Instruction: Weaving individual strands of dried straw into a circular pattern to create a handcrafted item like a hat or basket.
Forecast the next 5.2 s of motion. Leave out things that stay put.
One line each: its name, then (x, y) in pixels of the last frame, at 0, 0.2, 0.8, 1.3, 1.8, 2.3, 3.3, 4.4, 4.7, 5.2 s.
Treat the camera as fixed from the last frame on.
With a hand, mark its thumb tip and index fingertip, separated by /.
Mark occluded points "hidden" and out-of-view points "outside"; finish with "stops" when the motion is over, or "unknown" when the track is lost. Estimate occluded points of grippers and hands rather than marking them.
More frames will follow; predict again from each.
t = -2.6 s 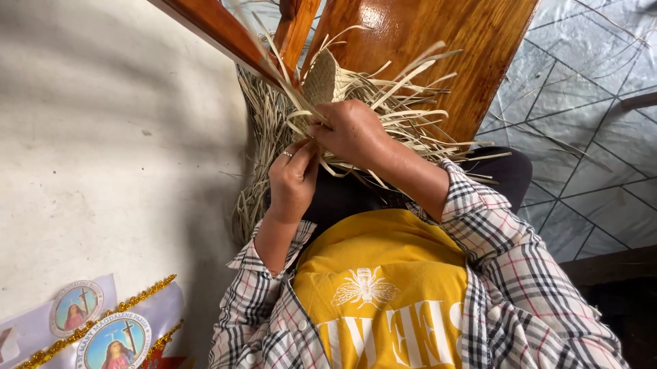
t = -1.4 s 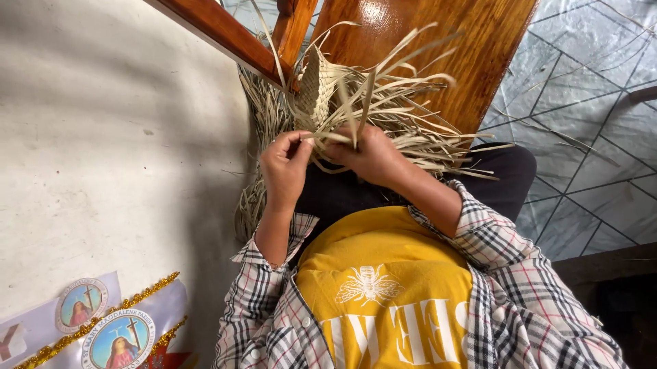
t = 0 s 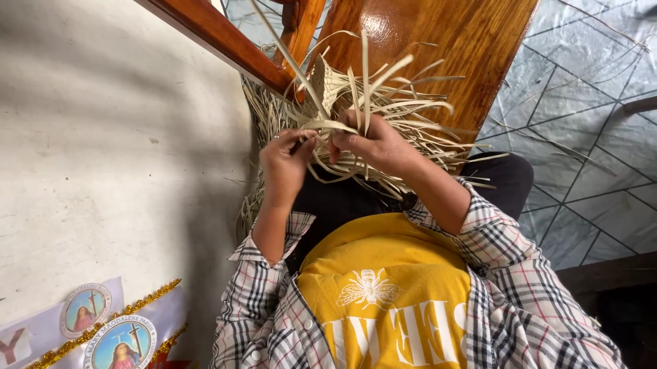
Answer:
partly woven straw piece: (331, 96) (329, 99) (328, 101) (321, 98) (322, 101) (323, 117) (316, 119) (322, 128) stops
left hand: (317, 139)/(315, 134) (320, 140)/(319, 139) (327, 143)/(317, 158) (324, 134)/(320, 137) (326, 132)/(303, 97) (322, 160)/(305, 118) (307, 168)/(308, 170) (322, 170)/(326, 183) (324, 173)/(325, 185) (323, 177)/(325, 183)
right hand: (336, 142)/(334, 144) (332, 156)/(330, 158) (344, 196)/(351, 196) (329, 136)/(323, 127) (319, 148)/(327, 142) (322, 171)/(329, 161) (325, 173)/(328, 166) (360, 159)/(367, 158) (336, 168)/(339, 182) (335, 166)/(340, 173)

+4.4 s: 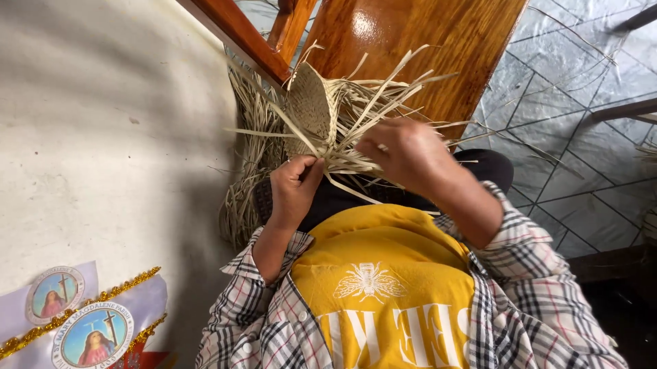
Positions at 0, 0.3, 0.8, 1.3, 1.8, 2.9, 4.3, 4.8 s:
left hand: (320, 157)/(323, 170) (322, 160)/(323, 173) (322, 164)/(322, 170) (323, 157)/(327, 159) (335, 167)/(334, 163) (319, 160)/(318, 160) (323, 162)/(326, 165) (323, 164)/(323, 170)
right hand: (361, 147)/(367, 147) (334, 156)/(336, 170) (333, 153)/(338, 161) (340, 174)/(339, 167) (336, 158)/(342, 163) (338, 155)/(344, 156) (334, 159)/(336, 159) (353, 132)/(358, 135)

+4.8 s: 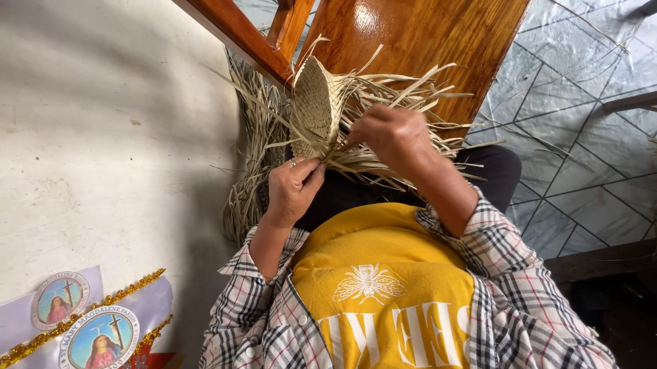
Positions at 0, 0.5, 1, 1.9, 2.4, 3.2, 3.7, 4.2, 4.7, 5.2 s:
left hand: (323, 163)/(323, 168) (318, 157)/(323, 162) (325, 153)/(321, 153) (318, 149)/(321, 157) (304, 155)/(312, 150) (314, 150)/(318, 147) (314, 152)/(317, 148) (318, 151)/(319, 149) (323, 152)/(324, 147) (326, 153)/(326, 147)
right hand: (353, 129)/(358, 132) (334, 147)/(337, 149) (312, 144)/(316, 143) (321, 147)/(320, 145) (322, 141)/(320, 139) (323, 146)/(323, 142) (323, 160)/(334, 152) (324, 158)/(331, 147) (327, 157)/(344, 152) (332, 158)/(345, 152)

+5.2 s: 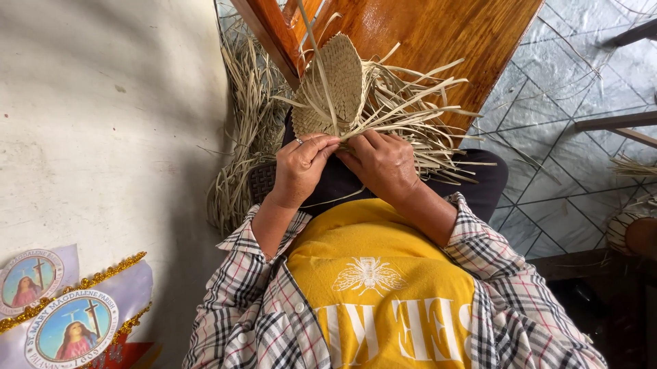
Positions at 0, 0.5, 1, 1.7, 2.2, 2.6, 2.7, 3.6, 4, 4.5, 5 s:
left hand: (336, 144)/(337, 138) (335, 145)/(336, 139) (329, 143)/(331, 142) (328, 141)/(335, 141) (322, 135)/(325, 129) (327, 132)/(326, 130) (327, 133)/(327, 131) (338, 145)/(341, 152) (336, 138)/(337, 143) (329, 134)/(328, 128) (325, 127)/(324, 127)
right hand: (341, 150)/(354, 146) (348, 150)/(356, 150) (423, 90)/(426, 94) (330, 127)/(334, 128) (338, 148)/(340, 147) (350, 141)/(352, 136) (341, 150)/(344, 144) (337, 140)/(339, 135) (340, 129)/(347, 132) (346, 165)/(352, 161) (342, 146)/(349, 147)

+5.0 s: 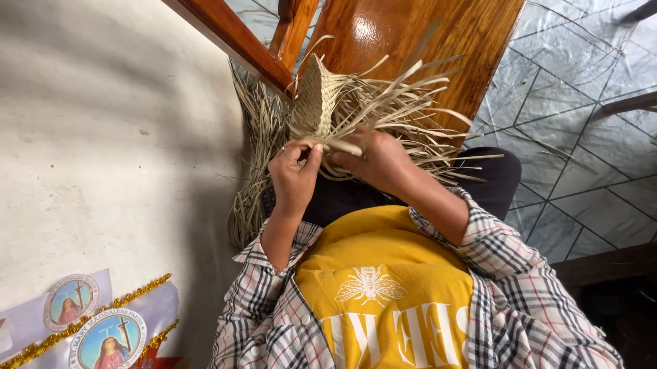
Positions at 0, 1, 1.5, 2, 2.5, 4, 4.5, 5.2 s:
partly woven straw piece: (324, 100) (319, 92) (319, 94) (314, 98) (314, 105) (314, 92) (320, 99) (330, 99)
left hand: (316, 143)/(316, 143) (317, 131)/(314, 137) (337, 137)/(330, 126) (347, 148)/(341, 142) (349, 147)/(344, 129) (314, 131)/(322, 127) (315, 128)/(303, 124) (326, 134)/(317, 145)
right hand: (336, 158)/(343, 158) (345, 169)/(341, 166) (345, 109)/(337, 102) (330, 125)/(340, 119) (332, 106)/(344, 108) (328, 123)/(333, 115) (311, 172)/(307, 172) (270, 292)/(286, 287)

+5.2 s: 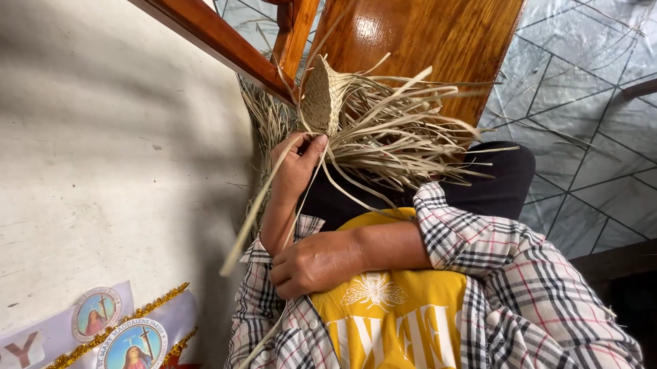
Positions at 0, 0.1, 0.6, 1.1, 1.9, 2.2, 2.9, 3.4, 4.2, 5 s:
partly woven straw piece: (331, 100) (331, 99) (307, 110) (317, 102) (313, 105) (312, 105) (317, 111) (316, 117) (320, 109) (325, 115)
left hand: (329, 135)/(321, 146) (328, 140)/(321, 146) (304, 158)/(310, 165) (259, 156)/(257, 144) (308, 146)/(305, 170) (297, 146)/(306, 158) (322, 158)/(328, 170) (320, 161)/(323, 165) (326, 157)/(329, 159) (322, 164)/(330, 180)
right hand: (281, 293)/(297, 287) (287, 283)/(291, 284) (323, 142)/(311, 128) (309, 129)/(311, 128) (302, 125)/(305, 128) (313, 123)/(314, 118) (325, 148)/(322, 156) (344, 161)/(340, 161) (348, 159)/(340, 153) (351, 192)/(351, 186)

